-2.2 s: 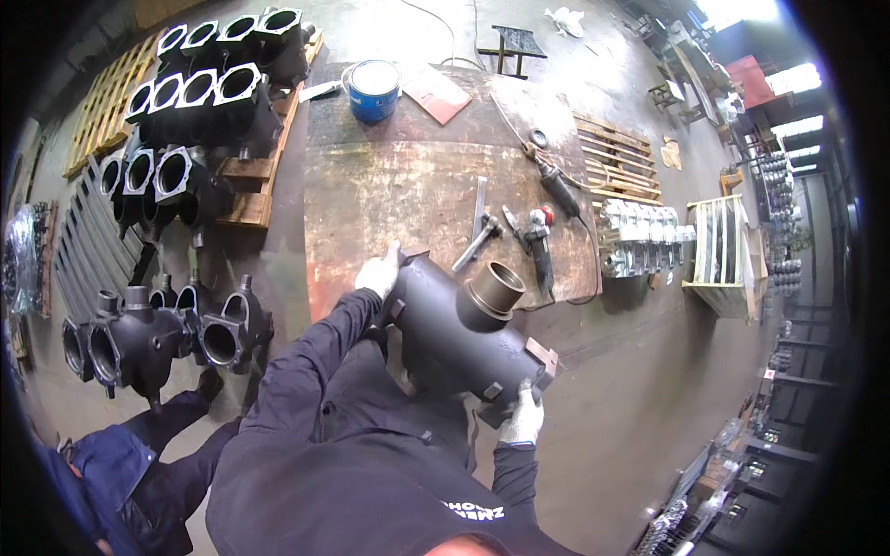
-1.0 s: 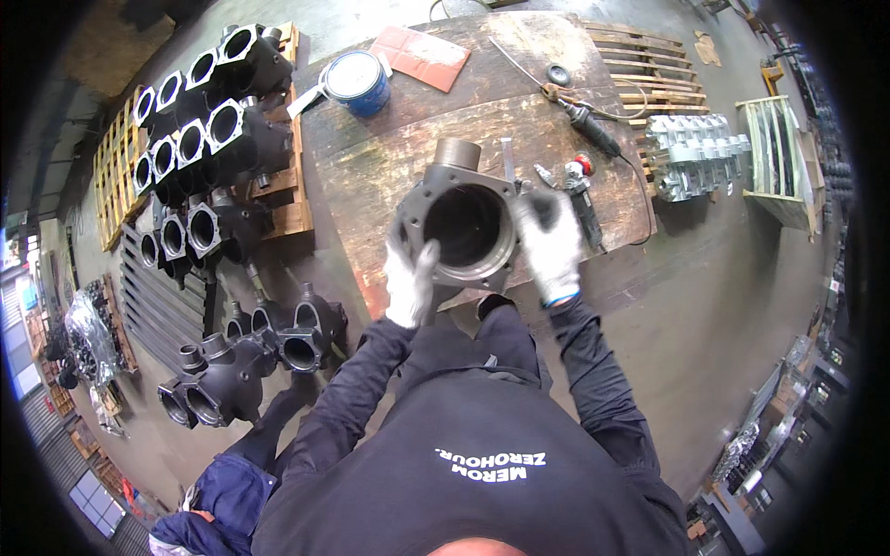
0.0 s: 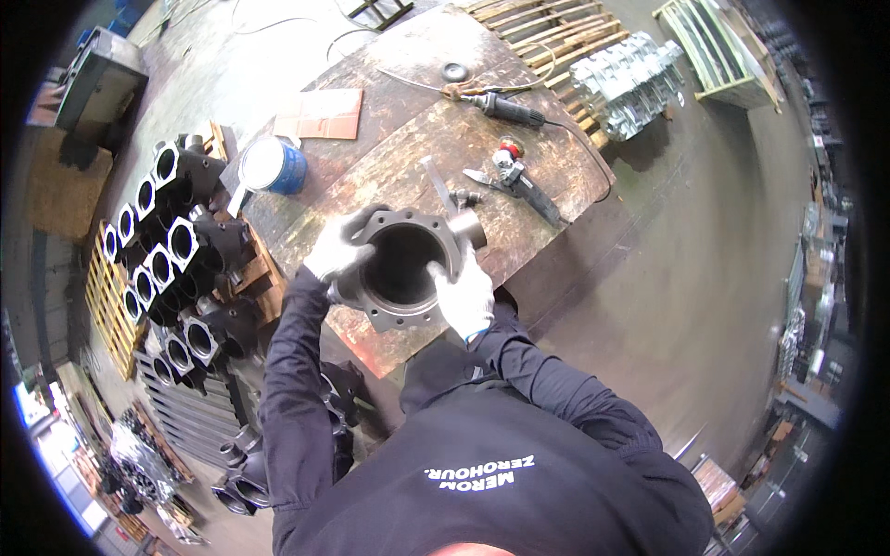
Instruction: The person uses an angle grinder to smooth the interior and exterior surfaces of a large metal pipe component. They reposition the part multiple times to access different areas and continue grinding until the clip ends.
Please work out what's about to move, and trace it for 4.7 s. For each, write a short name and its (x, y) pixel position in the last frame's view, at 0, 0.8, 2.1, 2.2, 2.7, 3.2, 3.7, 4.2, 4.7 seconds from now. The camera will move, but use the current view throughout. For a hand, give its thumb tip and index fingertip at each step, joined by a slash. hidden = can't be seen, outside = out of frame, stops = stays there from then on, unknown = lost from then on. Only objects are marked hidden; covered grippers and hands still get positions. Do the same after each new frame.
long-nozzle air blow gun with brown handle: (456, 90) (456, 90) (578, 281) (571, 281) (580, 270) (579, 261) (496, 347) (562, 334) (606, 259)
left hand: (371, 252)/(382, 213) (433, 283)/(410, 273) (420, 294)/(393, 283) (435, 340)/(407, 333) (495, 456)/(488, 460) (464, 411)/(446, 410) (362, 390)/(348, 382) (371, 346)/(348, 335) (409, 256)/(386, 253)
right hand: (433, 267)/(467, 239) (489, 109)/(494, 101) (577, 291)/(581, 280) (565, 293)/(574, 281) (574, 279)/(584, 267) (573, 268)/(582, 257) (509, 347)/(509, 334) (566, 336)/(571, 322) (599, 269)/(597, 253)

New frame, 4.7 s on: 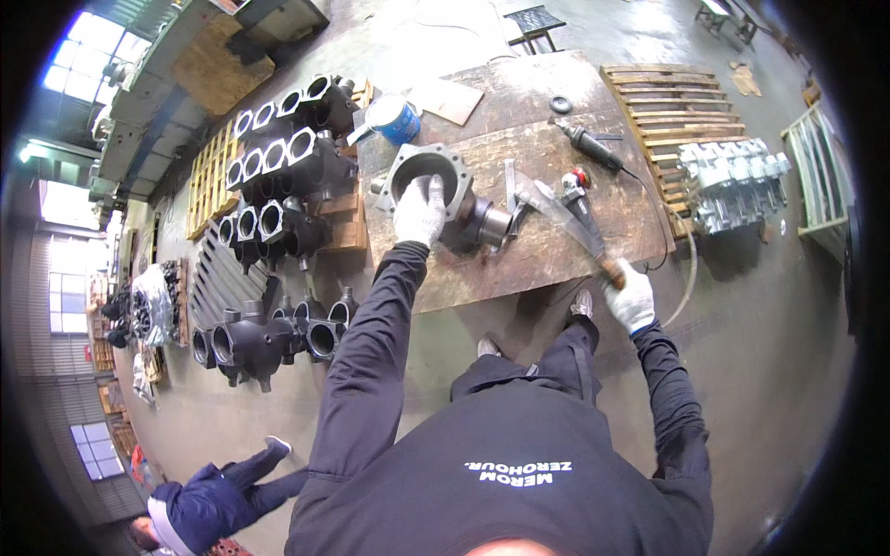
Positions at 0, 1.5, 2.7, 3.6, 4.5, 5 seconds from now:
long-nozzle air blow gun with brown handle: (610, 270) (628, 172) (598, 156) (580, 172) (545, 141) (484, 152)
left hand: (438, 180)/(428, 181) (514, 411)/(498, 419) (468, 213)/(448, 216) (500, 313)/(462, 327) (478, 290)/(451, 283) (468, 256)/(441, 241)
right hand: (603, 281)/(606, 265) (624, 182)/(623, 176) (598, 171)/(600, 168) (583, 183)/(579, 176) (562, 154)/(559, 137) (503, 162)/(509, 151)

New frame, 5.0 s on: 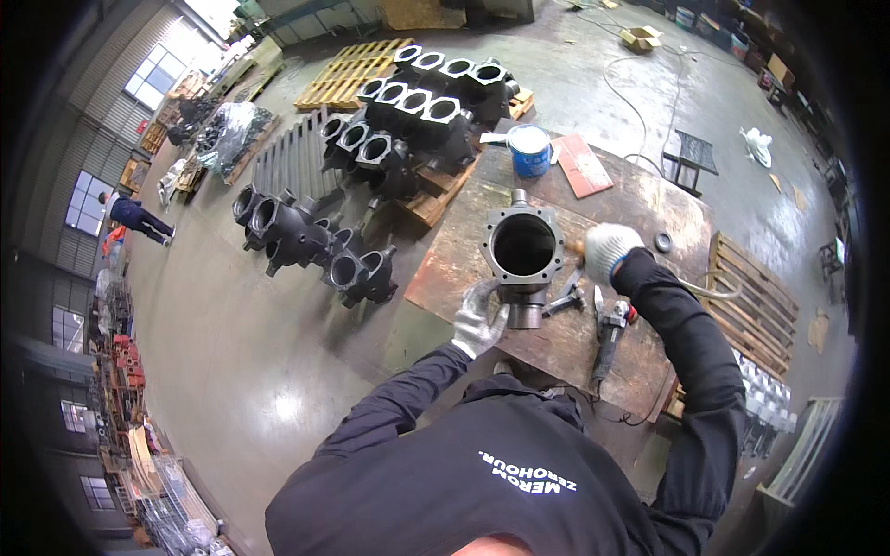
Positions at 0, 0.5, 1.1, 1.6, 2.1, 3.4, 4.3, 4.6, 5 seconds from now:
large dark metal flanged pipe casting: (524, 256) (519, 255) (518, 264) (515, 263) (518, 230) (509, 217) (509, 216) (519, 221) (521, 232)
long-nozzle air blow gun with brown handle: (576, 249) (657, 309) (674, 292) (671, 259) stops
angle grinder with red wire brush: (609, 341) (609, 341) (609, 341) (609, 341) (609, 341) (611, 336) (609, 364) (578, 436) (577, 443)
left hand: (504, 309)/(494, 283) (525, 295)/(513, 270) (531, 296)/(518, 275) (528, 298)/(514, 283) (530, 216)/(517, 209) (524, 153)/(503, 146) (523, 146)/(506, 143) (539, 172)/(518, 166) (547, 252)/(528, 245)
right hand: (582, 266)/(594, 261) (654, 322)/(658, 312) (674, 298)/(685, 288) (647, 288)/(660, 286) (550, 355)/(558, 347) (596, 373)/(620, 372) (589, 374)/(612, 375) (559, 442)/(587, 442) (557, 447)/(583, 443)

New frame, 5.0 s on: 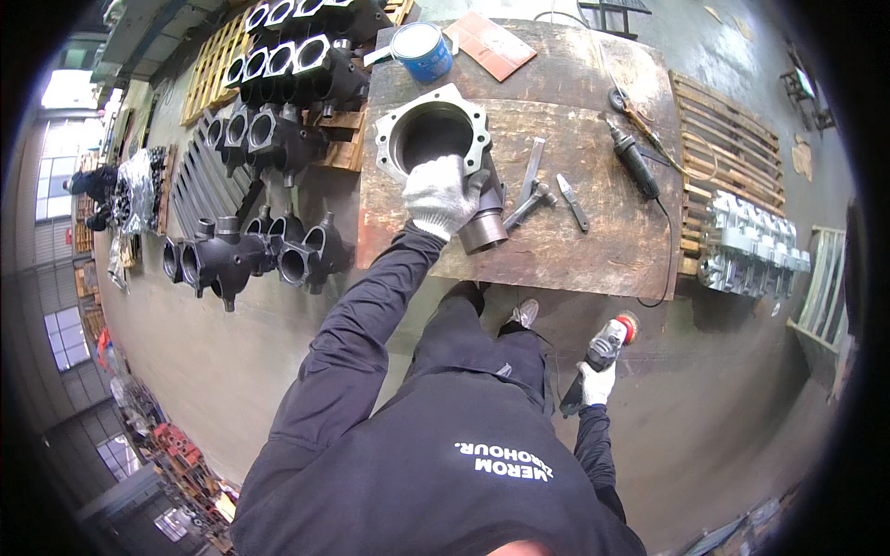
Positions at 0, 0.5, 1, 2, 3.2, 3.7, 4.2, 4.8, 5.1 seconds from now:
large dark metal flanged pipe casting: (445, 156) (457, 174) (462, 183) stops
angle grinder with red wire brush: (599, 359) (622, 321) (534, 305) (517, 274) (464, 253) (444, 186) (476, 150) (484, 158) (516, 154)
left hand: (485, 174)/(458, 174) (501, 208)/(479, 192) (535, 379)/(536, 342) (549, 324)/(550, 299) (512, 296)/(513, 270) (496, 221)/(496, 200) (515, 175)/(519, 158) (518, 183)/(523, 165) (543, 190)/(551, 174)
right hand: (580, 365)/(606, 349) (604, 326)/(615, 310) (521, 304)/(591, 260) (479, 246)/(548, 221) (423, 238)/(484, 201) (403, 186)/(445, 138) (414, 152)/(469, 94) (437, 152)/(487, 106) (473, 136)/(530, 97)

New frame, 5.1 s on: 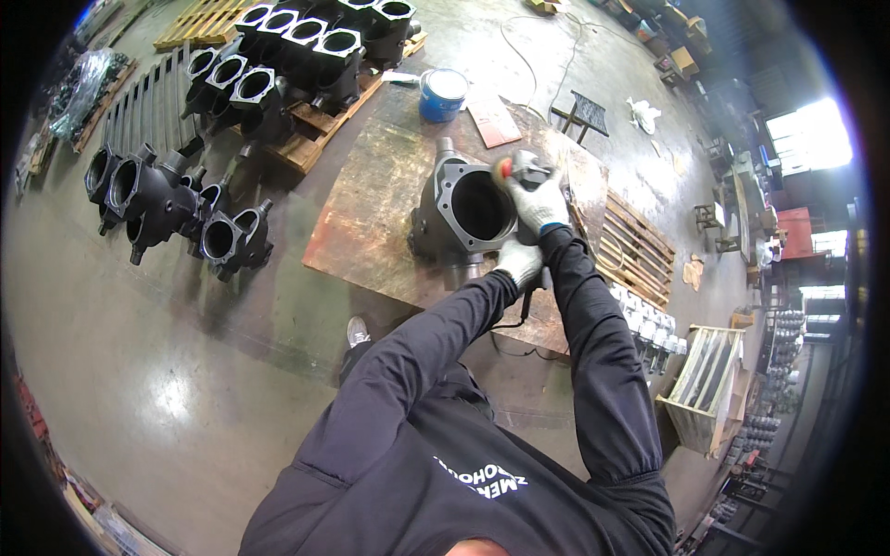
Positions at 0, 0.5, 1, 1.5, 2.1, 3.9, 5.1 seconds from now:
angle grinder with red wire brush: (528, 206) (528, 209) (543, 253) (541, 256) (502, 293) (481, 229) (486, 223)
left hand: (540, 237)/(544, 228) (543, 234)/(545, 236) (559, 299)/(548, 282) (548, 299)/(545, 289) (511, 339)/(509, 325) (493, 255)/(500, 247) (502, 247)/(497, 235)
right hand: (507, 181)/(549, 171) (510, 184)/(552, 172) (525, 230)/(573, 223) (523, 233)/(570, 227) (488, 271)/(532, 263) (464, 218)/(498, 197) (471, 219)/(498, 187)

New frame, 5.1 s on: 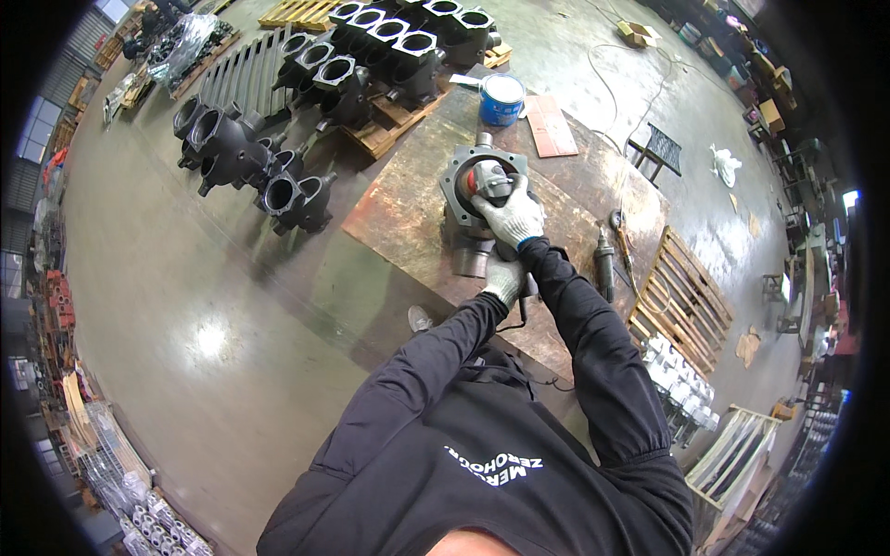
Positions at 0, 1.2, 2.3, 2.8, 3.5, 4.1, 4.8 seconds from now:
angle grinder with red wire brush: (501, 213) (511, 211) (513, 217) (516, 214) (505, 210) (507, 227) (509, 231)
left hand: (518, 244)/(517, 232) (531, 244)/(527, 238) (529, 255)/(530, 247) (528, 259)/(524, 244) (524, 235)/(524, 245) (509, 270)/(519, 257) (502, 276)/(519, 266)
right hand: (475, 199)/(515, 177) (481, 195)/(524, 176) (486, 196)/(538, 186) (489, 205)/(543, 178) (486, 210)/(531, 181) (485, 217)/(550, 209) (487, 219)/(548, 216)

